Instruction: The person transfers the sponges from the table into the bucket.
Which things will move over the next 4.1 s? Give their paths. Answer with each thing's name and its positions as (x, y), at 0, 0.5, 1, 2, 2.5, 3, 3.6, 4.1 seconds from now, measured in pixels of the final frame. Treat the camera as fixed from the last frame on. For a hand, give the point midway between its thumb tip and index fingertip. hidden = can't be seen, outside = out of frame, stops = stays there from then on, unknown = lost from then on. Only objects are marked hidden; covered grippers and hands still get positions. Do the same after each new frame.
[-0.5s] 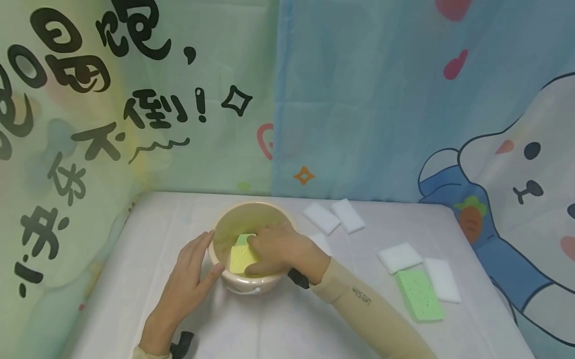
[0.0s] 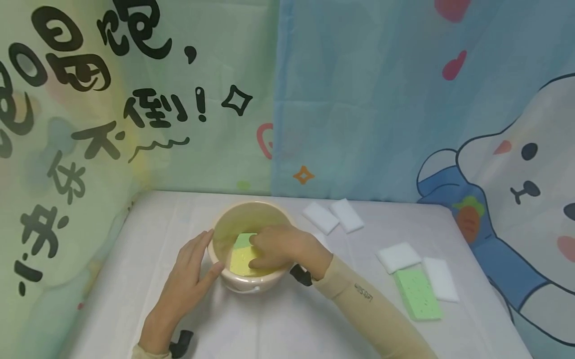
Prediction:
right hand: (277, 253) (297, 234) (328, 228) (344, 237) (341, 246) (334, 247) (335, 247) (336, 243)

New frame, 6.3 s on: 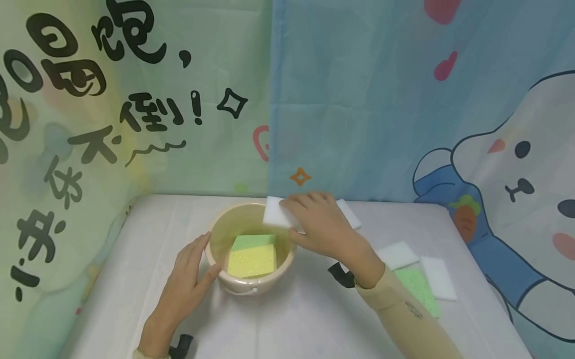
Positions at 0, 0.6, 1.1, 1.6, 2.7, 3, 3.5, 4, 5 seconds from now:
white sponge: (285, 213) (259, 219) (250, 226) (252, 237) stops
right hand: (306, 212) (282, 217) (272, 224) (276, 224) (344, 219) (365, 226) (390, 238) (409, 246) (411, 247)

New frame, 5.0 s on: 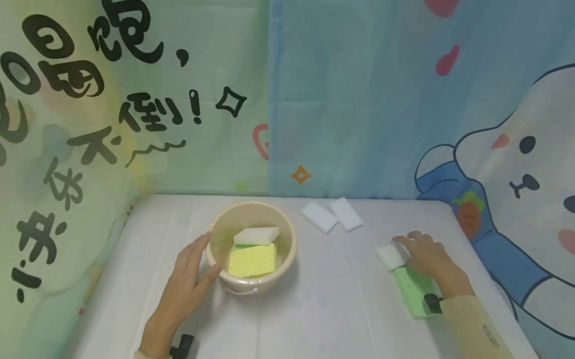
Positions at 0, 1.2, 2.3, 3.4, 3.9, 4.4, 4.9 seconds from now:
white sponge: (396, 255) (372, 240) (322, 213) (249, 224) (246, 229) (249, 234) (249, 234)
right hand: (413, 245) (391, 236) (345, 211) (279, 219) (275, 223) (280, 224) (280, 225)

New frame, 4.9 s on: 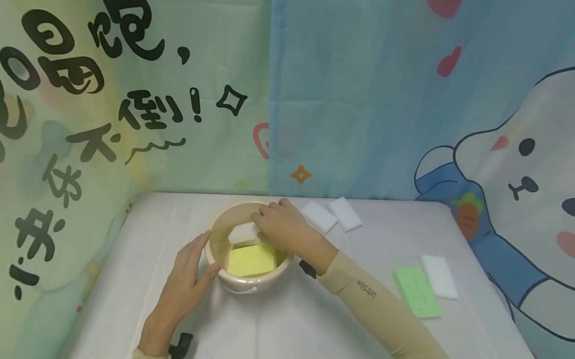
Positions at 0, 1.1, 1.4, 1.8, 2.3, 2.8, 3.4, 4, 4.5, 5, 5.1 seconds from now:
white sponge: (319, 216) (319, 216) (319, 216) (319, 216) (316, 214) (316, 214) (317, 213) (316, 213) (315, 212) (290, 220) (283, 223)
right hand: (280, 225) (305, 207) (314, 204) (327, 204) (335, 208) (334, 211) (335, 211) (337, 211) (335, 212) (311, 220) (305, 222)

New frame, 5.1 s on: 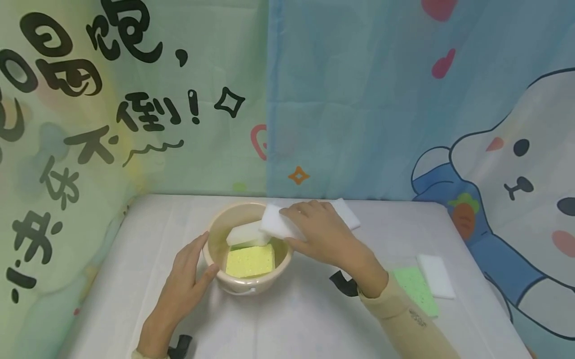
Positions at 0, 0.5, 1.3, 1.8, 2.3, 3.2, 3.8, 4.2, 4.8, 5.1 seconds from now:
white sponge: (281, 223) (244, 245) (240, 257) stops
right hand: (303, 223) (270, 243) (263, 251) (278, 233) (308, 213) (346, 205) (356, 207) stops

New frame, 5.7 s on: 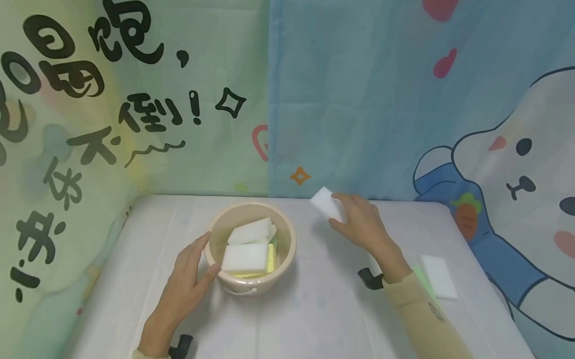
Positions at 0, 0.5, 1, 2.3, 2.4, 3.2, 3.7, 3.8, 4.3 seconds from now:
white sponge: (329, 205) (312, 207) (277, 222) (240, 252) stops
right hand: (349, 205) (334, 208) (301, 221) (260, 246) (262, 245) (303, 233) (320, 233) (324, 233) (348, 231)

